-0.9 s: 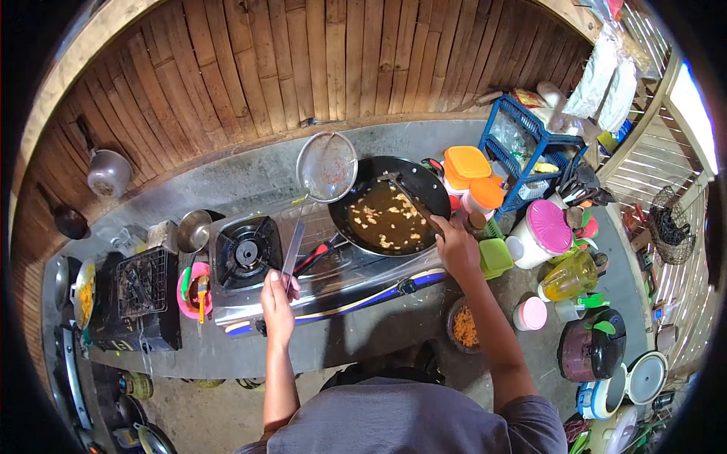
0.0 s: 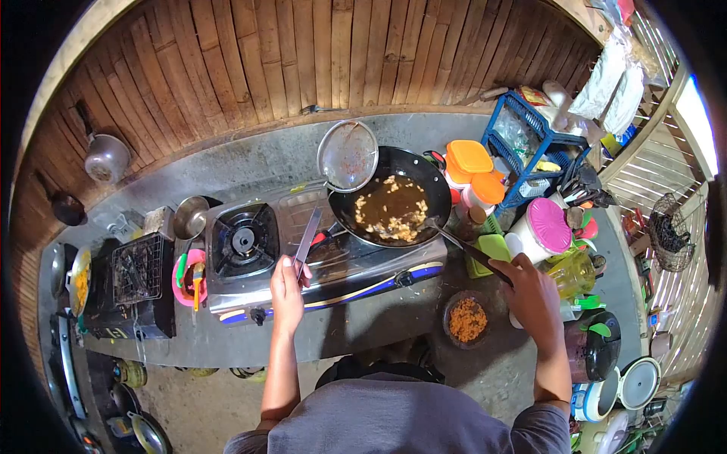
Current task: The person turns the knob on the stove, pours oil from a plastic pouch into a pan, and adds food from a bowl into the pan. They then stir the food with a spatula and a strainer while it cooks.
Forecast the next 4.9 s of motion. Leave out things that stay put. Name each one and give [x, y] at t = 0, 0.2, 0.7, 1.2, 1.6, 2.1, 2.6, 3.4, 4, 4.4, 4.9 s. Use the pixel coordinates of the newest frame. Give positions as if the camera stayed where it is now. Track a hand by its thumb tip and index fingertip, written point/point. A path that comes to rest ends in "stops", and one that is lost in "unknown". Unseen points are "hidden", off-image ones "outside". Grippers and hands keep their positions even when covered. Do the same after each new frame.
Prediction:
metal mesh strainer: [345, 161] [342, 162] [341, 160] [336, 158] [339, 157] [337, 160] [344, 162] [339, 167] [321, 179] stops
metal spatula with dark handle: [458, 242] [457, 247] [415, 214] [429, 186] [421, 191] [410, 220] [415, 236] [405, 231] [415, 195] [438, 215] [463, 239]
right hand: [508, 286]/[498, 264] [505, 286]/[495, 265] [450, 249]/[443, 228] [458, 219]/[460, 202] [447, 215]/[449, 208] [438, 233]/[433, 230] [470, 272]/[467, 253] [441, 265]/[439, 243] [441, 227]/[439, 205] [471, 248]/[464, 226] [516, 277]/[505, 253]

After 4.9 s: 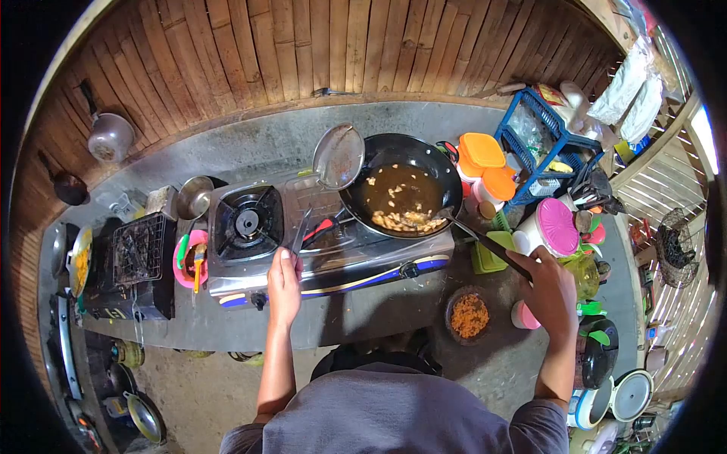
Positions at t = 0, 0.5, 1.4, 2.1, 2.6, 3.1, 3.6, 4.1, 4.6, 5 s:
metal spatula with dark handle: [475, 235] [470, 243] [425, 186] [435, 188] [422, 215] [465, 247] [437, 231] [411, 191] [449, 180] [436, 212]
right hand: [526, 279]/[516, 253] [522, 292]/[512, 263] [455, 220]/[453, 197] [463, 216]/[462, 204] [466, 239]/[459, 233] [513, 291]/[508, 264] [478, 271]/[474, 249] [443, 229]/[441, 207] [477, 213]/[476, 198] [471, 233]/[468, 228]

